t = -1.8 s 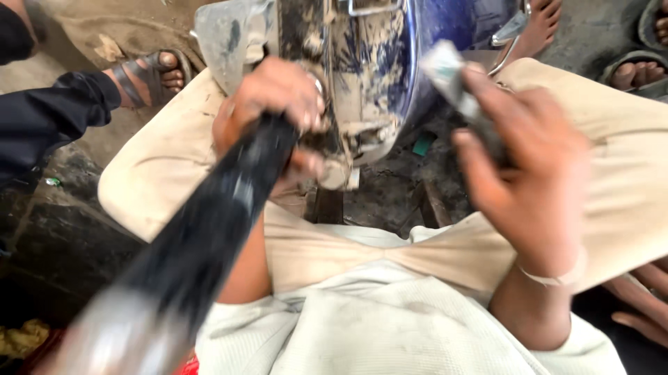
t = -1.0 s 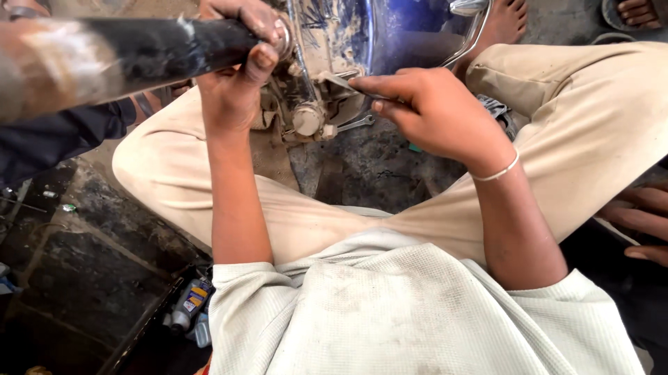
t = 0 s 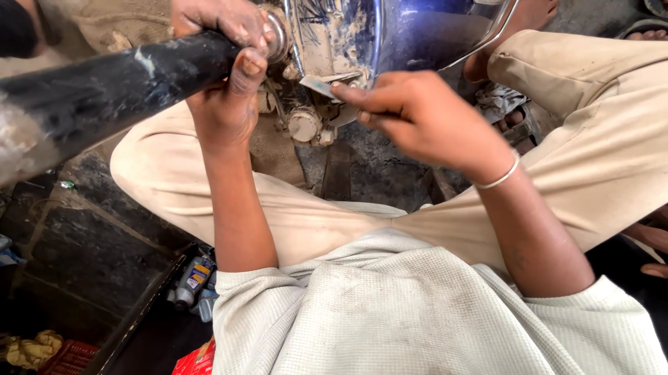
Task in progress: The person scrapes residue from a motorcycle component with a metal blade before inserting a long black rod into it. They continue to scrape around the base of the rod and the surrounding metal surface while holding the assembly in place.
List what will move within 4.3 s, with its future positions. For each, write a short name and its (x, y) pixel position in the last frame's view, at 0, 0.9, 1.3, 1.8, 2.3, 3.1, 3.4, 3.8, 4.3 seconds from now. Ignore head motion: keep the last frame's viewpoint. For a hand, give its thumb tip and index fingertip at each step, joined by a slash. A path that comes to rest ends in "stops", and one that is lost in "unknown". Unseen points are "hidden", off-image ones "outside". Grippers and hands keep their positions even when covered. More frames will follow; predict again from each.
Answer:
flat metal scraper blade: (326, 89) (333, 95) (335, 87) (356, 77) (350, 81) (346, 69) (358, 83) (348, 73) (342, 66)
long black steering rod of motorcycle fork assembly: (110, 94) (125, 95) (120, 85) (124, 99) (124, 108) (136, 120) (157, 131) (161, 124) (159, 130)
left hand: (264, 59)/(232, 40) (274, 56)/(241, 41) (265, 52)/(231, 34) (269, 62)/(234, 43) (246, 77)/(208, 48) (262, 86)/(230, 70) (281, 86)/(246, 66) (274, 91)/(236, 67) (294, 91)/(251, 64)
right hand: (366, 120)/(334, 89) (361, 121)/(337, 91) (355, 112)/(330, 84) (382, 106)/(362, 71) (387, 94)/(357, 79) (371, 75)/(340, 57) (389, 89)/(358, 81) (381, 89)/(367, 92) (371, 89)/(370, 83)

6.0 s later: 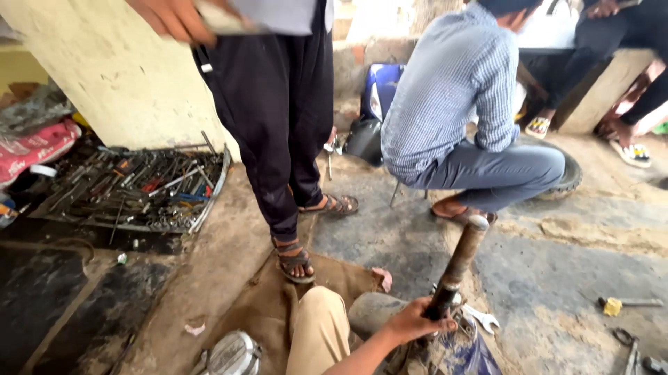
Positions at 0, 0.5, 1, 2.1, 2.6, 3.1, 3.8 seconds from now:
flat metal scraper blade: hidden hidden outside outside outside outside (487, 369)
long black steering rod of motorcycle fork assembly: (456, 269) (460, 274) (465, 263) (477, 259) (410, 264) (401, 280) (455, 301)
left hand: (454, 326)/(444, 322) (461, 337)/(451, 331) (459, 324)/(455, 318) (469, 312)/(463, 309) (422, 292)/(425, 280) (413, 308)/(421, 303) (473, 324)/(465, 323)

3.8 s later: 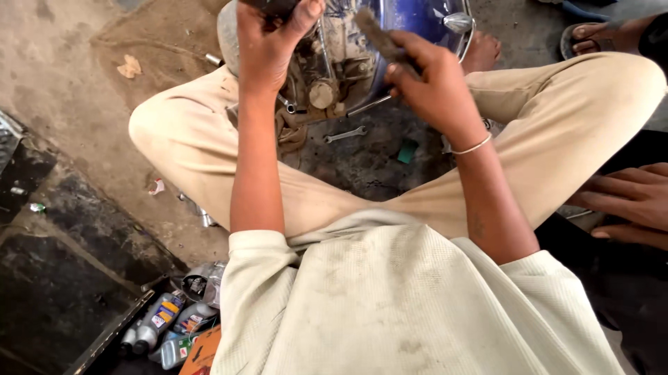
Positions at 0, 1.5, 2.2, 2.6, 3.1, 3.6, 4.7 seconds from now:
flat metal scraper blade: (382, 42) (370, 16) (350, 43) (370, 37) (367, 34) hidden (367, 31)
long black steering rod of motorcycle fork assembly: (269, 6) outside outside outside outside (273, 12) (248, 2)
left hand: (313, 15)/(311, 19) (312, 21)/(303, 10) (317, 18)/(304, 4) (320, 16)/(309, 6) (319, 20)/(305, 10) (328, 21)/(315, 25) (327, 12)/(312, 16)
right hand: (391, 69)/(387, 35) (374, 38)/(366, 4) (373, 66)/(365, 16) (384, 65)/(371, 21) (378, 54)/(370, 33) (370, 29)/(374, 38) (376, 30)/(385, 30)

